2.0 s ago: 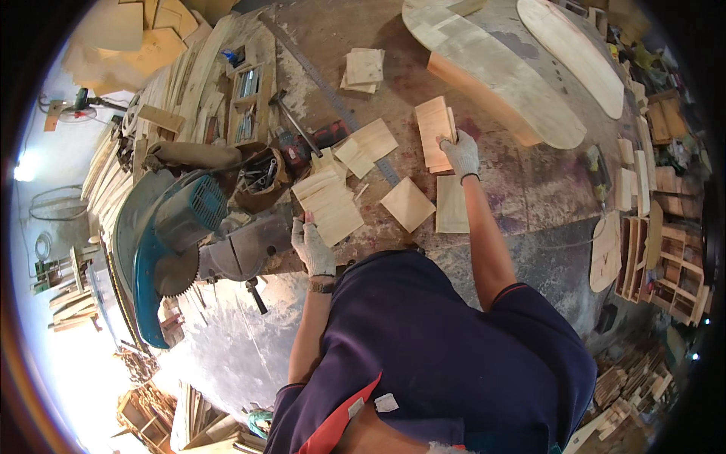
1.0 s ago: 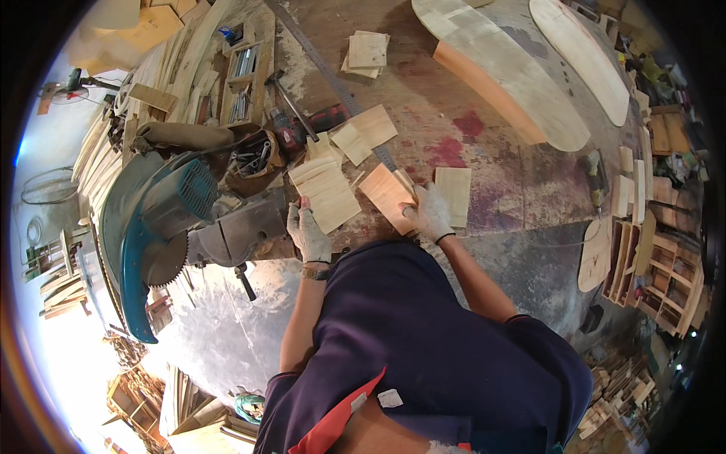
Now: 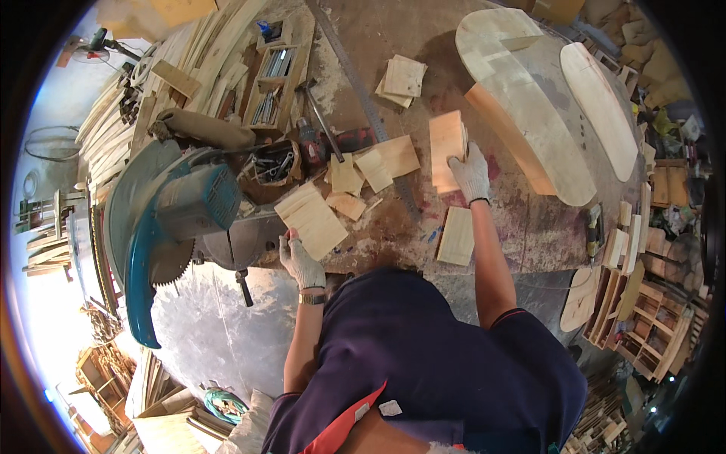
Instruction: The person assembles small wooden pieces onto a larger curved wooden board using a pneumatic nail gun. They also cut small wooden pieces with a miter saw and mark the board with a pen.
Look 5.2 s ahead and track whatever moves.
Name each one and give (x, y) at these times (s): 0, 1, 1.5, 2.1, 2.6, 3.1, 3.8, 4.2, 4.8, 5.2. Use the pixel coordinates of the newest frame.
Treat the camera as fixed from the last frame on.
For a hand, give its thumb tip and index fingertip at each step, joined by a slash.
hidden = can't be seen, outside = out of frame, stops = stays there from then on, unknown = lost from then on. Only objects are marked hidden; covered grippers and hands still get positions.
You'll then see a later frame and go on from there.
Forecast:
small bunch of rectangular wood pieces: (448, 151) (409, 80) (410, 77) (410, 77) (410, 77) (410, 77) hidden hidden hidden hidden
stack of small wood squares: (402, 81) (402, 81) (402, 81) (402, 81) (402, 81) (402, 81) (398, 73) (388, 62) (394, 82) (396, 81)
pale wide-grained wood panel: (311, 220) (309, 215) (308, 218) (376, 236) (411, 231) (454, 222) stops
rectangular wood panel: (457, 236) (457, 236) (457, 236) (450, 235) (412, 236) (439, 226) stops
left hand: (288, 229)/(292, 227) (287, 229)/(292, 229) (286, 231)/(291, 230) (355, 228)/(358, 233) (380, 227)/(381, 221) (371, 229)/(373, 234) (365, 236)/(374, 248) stops
right hand: (450, 157)/(464, 145) (423, 86)/(430, 94) (426, 95)/(439, 100) (448, 235)/(471, 233) (412, 228)/(419, 219) (450, 177)/(467, 169) (392, 70)/(398, 79) (400, 86)/(417, 70) (404, 104)/(409, 79) (400, 96)/(412, 77)

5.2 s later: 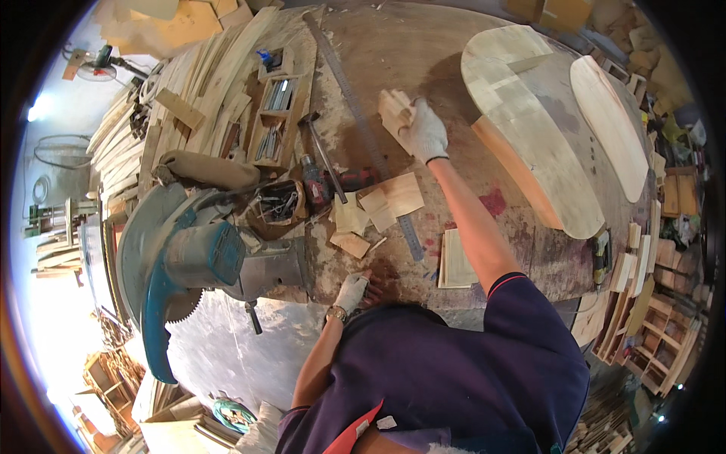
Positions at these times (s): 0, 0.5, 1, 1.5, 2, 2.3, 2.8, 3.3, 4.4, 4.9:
stack of small wood squares: (398, 117) (380, 93) stops
long rectangular wood plank: (400, 195) (400, 195) (395, 192) (425, 224) (291, 320) (238, 287) (238, 263) (240, 260) (248, 264) (238, 271)
teal miter saw: (178, 268) (178, 268) (178, 268) (178, 268) (178, 268) (178, 268) (178, 268) (198, 232) (200, 241) (209, 217)
left hand: (369, 270)/(376, 281) (369, 271)/(377, 282) (371, 266)/(377, 276) (360, 283)/(353, 276) (276, 330)/(267, 306) (236, 298)/(224, 274) (239, 273)/(228, 259) (237, 266)/(228, 250) (242, 266)/(235, 255) (240, 275)/(228, 258)
right hand: (404, 129)/(416, 107) (395, 98)/(416, 88) (408, 177)/(416, 178) (479, 209)/(478, 209) (338, 299)/(340, 286) (313, 340)/(323, 328) (221, 408)/(237, 381) (188, 239)/(197, 201) (184, 253)/(200, 223) (207, 232)/(203, 193)

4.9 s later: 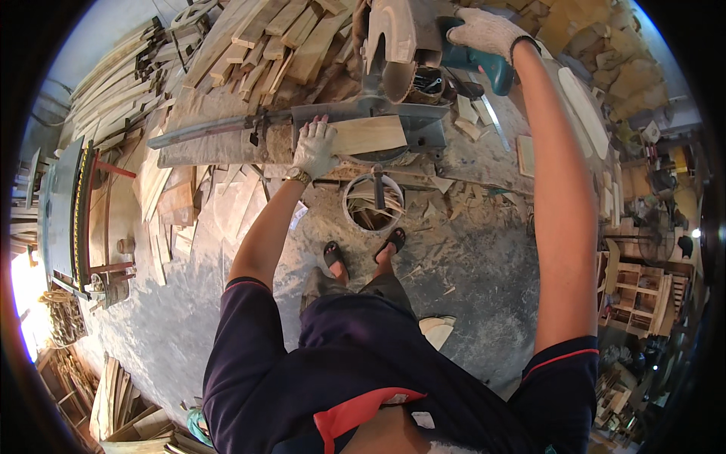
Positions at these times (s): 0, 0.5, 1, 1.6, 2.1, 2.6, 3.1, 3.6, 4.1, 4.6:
long rectangular wood plank: (363, 135) (346, 130) (349, 132) (348, 134) (345, 134) (339, 133) (316, 164) (303, 172) (347, 146) (350, 134)
teal miter saw: (420, 45) (419, 71) (417, 96) (419, 106) (412, 115) (415, 62) (422, 46) stops
small wood offcut: hidden hidden hidden hidden hidden (387, 126) (376, 128) (386, 198) hidden hidden
left hand: (339, 157)/(331, 134) (330, 151)/(319, 134) (336, 151)/(323, 135) (336, 154)/(324, 138) (335, 155)/(323, 137) (316, 152)/(316, 138) (298, 187)/(299, 183) (291, 203)/(289, 197) (316, 166)/(322, 142) (336, 154)/(323, 138)
right hand: (458, 40)/(457, 22) (457, 77)/(471, 61) (437, 151)/(449, 146) (433, 170)/(449, 163) (422, 177)/(439, 169) (459, 67)/(459, 68) (375, 135)/(394, 132) (403, 199)/(405, 206) (424, 235)/(426, 228) (546, 108)/(544, 96)

